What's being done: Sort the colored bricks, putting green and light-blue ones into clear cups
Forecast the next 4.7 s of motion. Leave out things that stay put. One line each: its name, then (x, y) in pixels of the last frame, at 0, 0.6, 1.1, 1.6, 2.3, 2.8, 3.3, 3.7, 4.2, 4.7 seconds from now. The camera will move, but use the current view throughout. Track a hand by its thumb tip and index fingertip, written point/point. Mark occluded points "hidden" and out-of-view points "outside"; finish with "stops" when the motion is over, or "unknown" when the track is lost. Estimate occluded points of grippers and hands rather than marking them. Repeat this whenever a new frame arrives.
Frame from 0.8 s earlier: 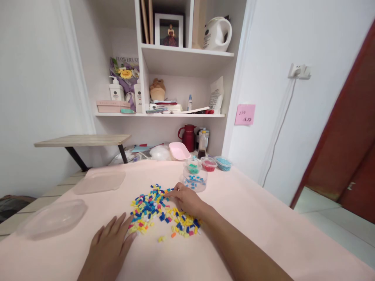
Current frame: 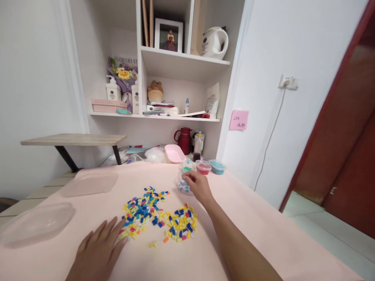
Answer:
small light-blue brick: hidden hidden hidden hidden hidden (167, 198) (165, 208) (194, 168) hidden hidden
right hand: (185, 177)/(182, 180) (179, 186)/(172, 184) (169, 204)/(162, 208) (168, 208)/(156, 203) (165, 211)/(161, 212) (170, 201)/(167, 202) (170, 208)/(165, 210) (196, 170)/(194, 167) (158, 216)/(153, 209) (166, 204)/(159, 207)

